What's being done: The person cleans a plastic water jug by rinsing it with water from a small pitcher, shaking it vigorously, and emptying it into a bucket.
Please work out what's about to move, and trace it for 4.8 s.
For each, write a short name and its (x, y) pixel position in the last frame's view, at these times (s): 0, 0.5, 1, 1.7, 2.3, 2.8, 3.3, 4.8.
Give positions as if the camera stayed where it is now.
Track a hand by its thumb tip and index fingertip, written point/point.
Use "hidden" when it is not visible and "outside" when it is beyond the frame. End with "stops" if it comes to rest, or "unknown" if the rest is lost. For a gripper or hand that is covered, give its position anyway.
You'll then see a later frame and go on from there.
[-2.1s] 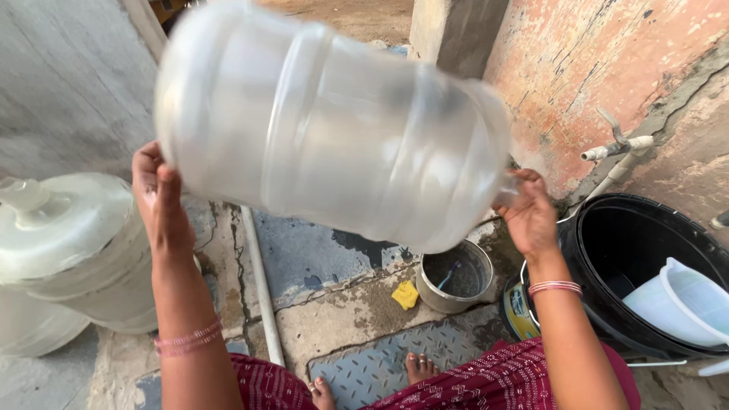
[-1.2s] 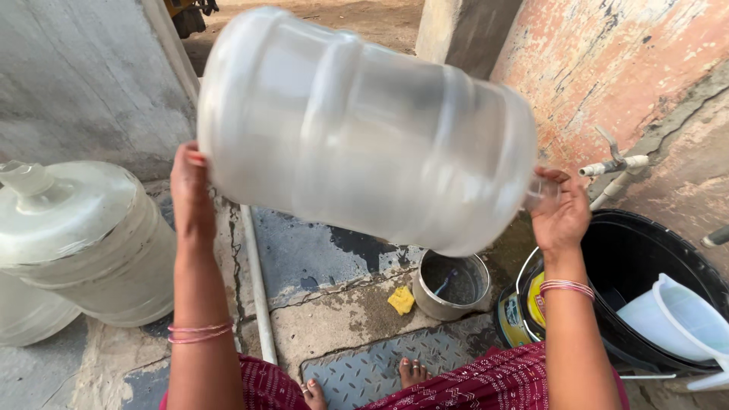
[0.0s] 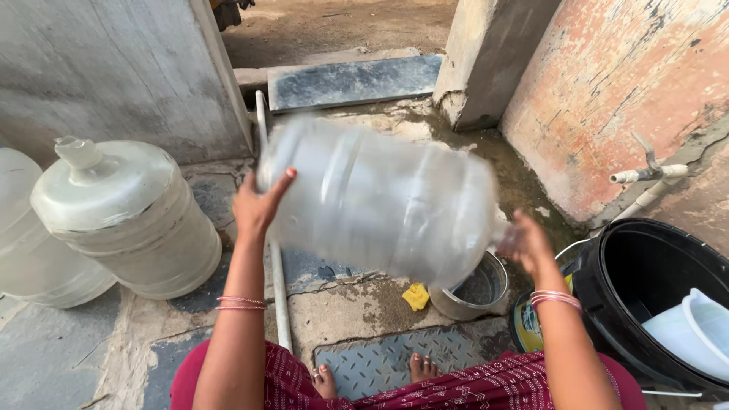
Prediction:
large clear plastic water jug: (379, 202) (404, 127) (375, 249) (396, 165) (392, 124) (375, 245) (397, 144) (376, 239)
left hand: (292, 179)/(262, 175) (241, 153)/(250, 147) (301, 194)/(266, 212) (295, 167)/(263, 144) (218, 163)/(224, 134) (306, 190)/(266, 195) (261, 174)/(237, 133) (302, 193)/(269, 209)
right hand: (518, 213)/(507, 227) (617, 189)/(598, 182) (504, 238)/(496, 261) (567, 198)/(551, 197) (614, 189)/(595, 182) (506, 240)/(496, 272) (603, 202)/(581, 195) (515, 228)/(508, 241)

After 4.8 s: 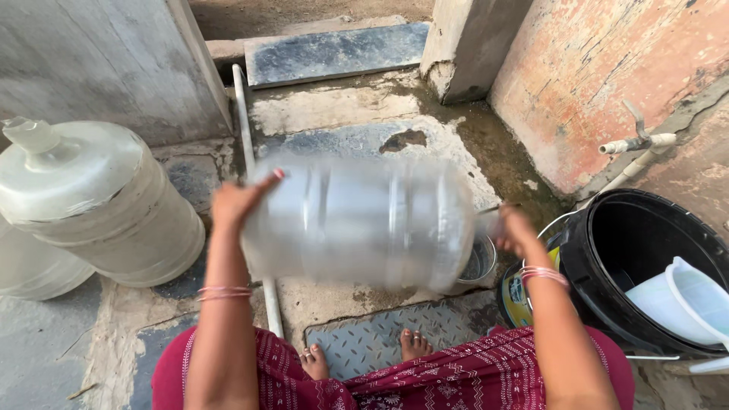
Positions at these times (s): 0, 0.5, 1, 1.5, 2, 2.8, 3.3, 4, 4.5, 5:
large clear plastic water jug: (362, 222) (384, 124) (373, 172) (382, 158) (367, 116) (369, 203) (402, 131) (402, 119) (366, 198) (547, 68)
left hand: (280, 178)/(247, 195) (247, 162)/(233, 119) (258, 156)/(238, 153) (285, 143)/(255, 131) (220, 126)/(224, 120) (277, 171)/(256, 172) (287, 156)/(248, 111) (225, 161)/(206, 115) (282, 136)/(229, 115) (671, 5)/outside
right hand: (504, 206)/(498, 219) (577, 165)/(557, 153) (531, 176)/(520, 183) (549, 178)/(527, 186) (559, 157)/(541, 159) (503, 202)/(495, 215) (579, 171)/(567, 162) (592, 158)/(577, 154) (497, 233)/(482, 236) (450, 217)/(431, 210)

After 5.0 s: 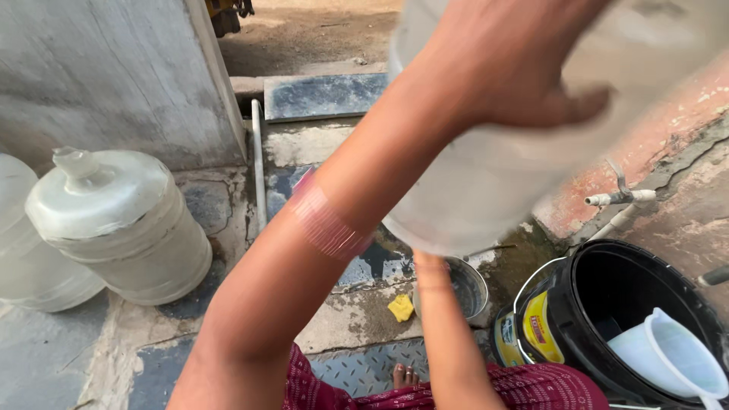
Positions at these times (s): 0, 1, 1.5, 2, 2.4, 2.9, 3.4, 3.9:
large clear plastic water jug: (524, 125) (469, 127) (546, 169) (579, 134) (494, 122) (477, 157) (511, 124) (527, 135)
right hand: (447, 254)/(429, 247) (467, 226)/(453, 217) (467, 217)/(455, 209) (484, 228)/(473, 219) (482, 227)/(474, 216) (491, 248)/(480, 241) (506, 232)/(492, 224) (491, 229)/(479, 222)

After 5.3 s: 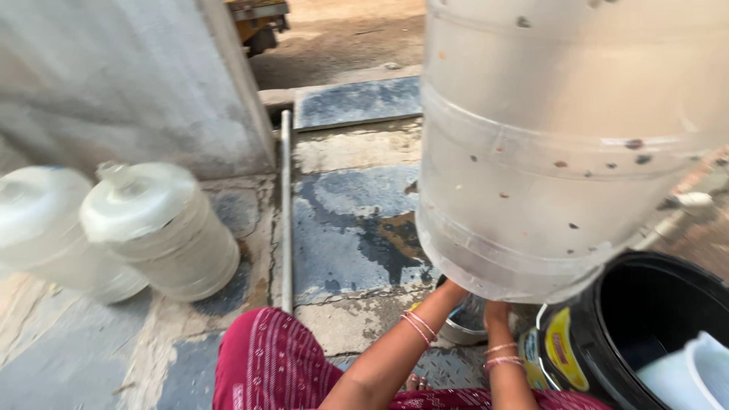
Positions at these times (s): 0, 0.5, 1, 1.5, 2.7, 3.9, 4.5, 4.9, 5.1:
large clear plastic water jug: (558, 137) (400, 143) (470, 124) (517, 147) (383, 189) (363, 251) stops
small white plastic pitcher: (689, 374) (689, 374) (689, 374) (689, 374) (689, 374) (670, 344) (661, 340) (655, 337) (652, 335)
left hand: (509, 261)/(498, 248) (400, 235)/(390, 220) (433, 236)/(422, 223) (489, 234)/(478, 222) (395, 165)/(422, 175) (344, 198)/(401, 215) (378, 237)/(346, 214) (386, 241)/(348, 205) (376, 241)/(347, 200)
right hand: (506, 264)/(494, 257) (362, 181)/(352, 177) (445, 198)/(435, 192) (485, 230)/(475, 223) (675, 243)/outside (641, 328)/(664, 331) (598, 356)/(623, 361) (612, 348)/(639, 351) (641, 351)/(672, 350)

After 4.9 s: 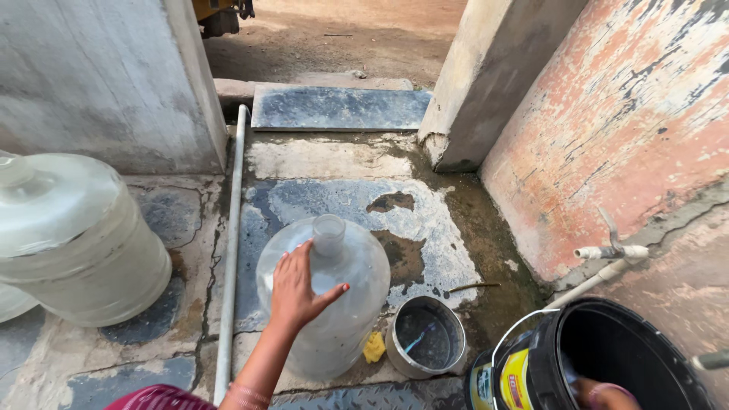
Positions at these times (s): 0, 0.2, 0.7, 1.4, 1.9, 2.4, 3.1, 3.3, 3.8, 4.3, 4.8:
large clear plastic water jug: (325, 294) (325, 294) (325, 294) (325, 294) (325, 294) (325, 294) (325, 294) (325, 294) (325, 294) (289, 273) (342, 268)
small white plastic pitcher: (604, 395) (600, 395) (521, 324) (330, 232) (348, 236) (335, 229) (380, 217) (481, 274) outside outside outside
left hand: (346, 286)/(304, 241) (333, 285)/(303, 234) (329, 286)/(300, 235) (329, 272)/(307, 237) (332, 283)/(294, 251) (340, 315)/(335, 285) (314, 273)/(285, 246) (290, 260)/(268, 243) (254, 287)/(268, 286) (258, 340)/(272, 336) (274, 315)/(300, 315)
right hand: (562, 399)/(583, 400) (590, 406)/(614, 403) (547, 335)/(572, 315) (394, 245)/(392, 228) (402, 255)/(409, 237) (375, 250)/(387, 229) (397, 234)/(411, 213) (501, 282)/(528, 275) (605, 356)/(621, 388) (244, 210)/(256, 198) (334, 144)/(352, 138)

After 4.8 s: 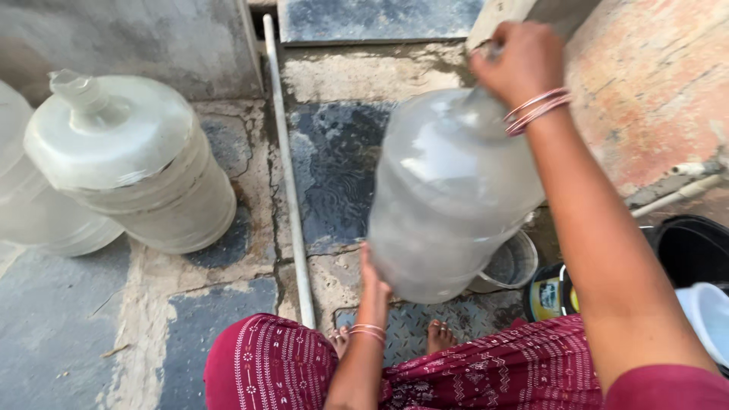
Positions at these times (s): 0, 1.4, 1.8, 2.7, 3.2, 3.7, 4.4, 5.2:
large clear plastic water jug: (452, 191) (532, 123) (590, 113) (575, 108) (541, 54) (541, 68) (504, 69) (533, 19)
left hand: (358, 241)/(375, 241) (689, 74)/outside outside (409, 235)/(383, 210) (467, 167)/(437, 148) (463, 171)/(438, 153) (472, 167)/(445, 149) (489, 149)/(457, 126)
right hand: (477, 51)/(497, 43) (481, 223)/(463, 210) (472, 213)/(453, 200) (463, 223)/(441, 210) (472, 177)/(449, 165) (476, 182)/(451, 169) (471, 180)/(443, 169) (485, 171)/(455, 159)

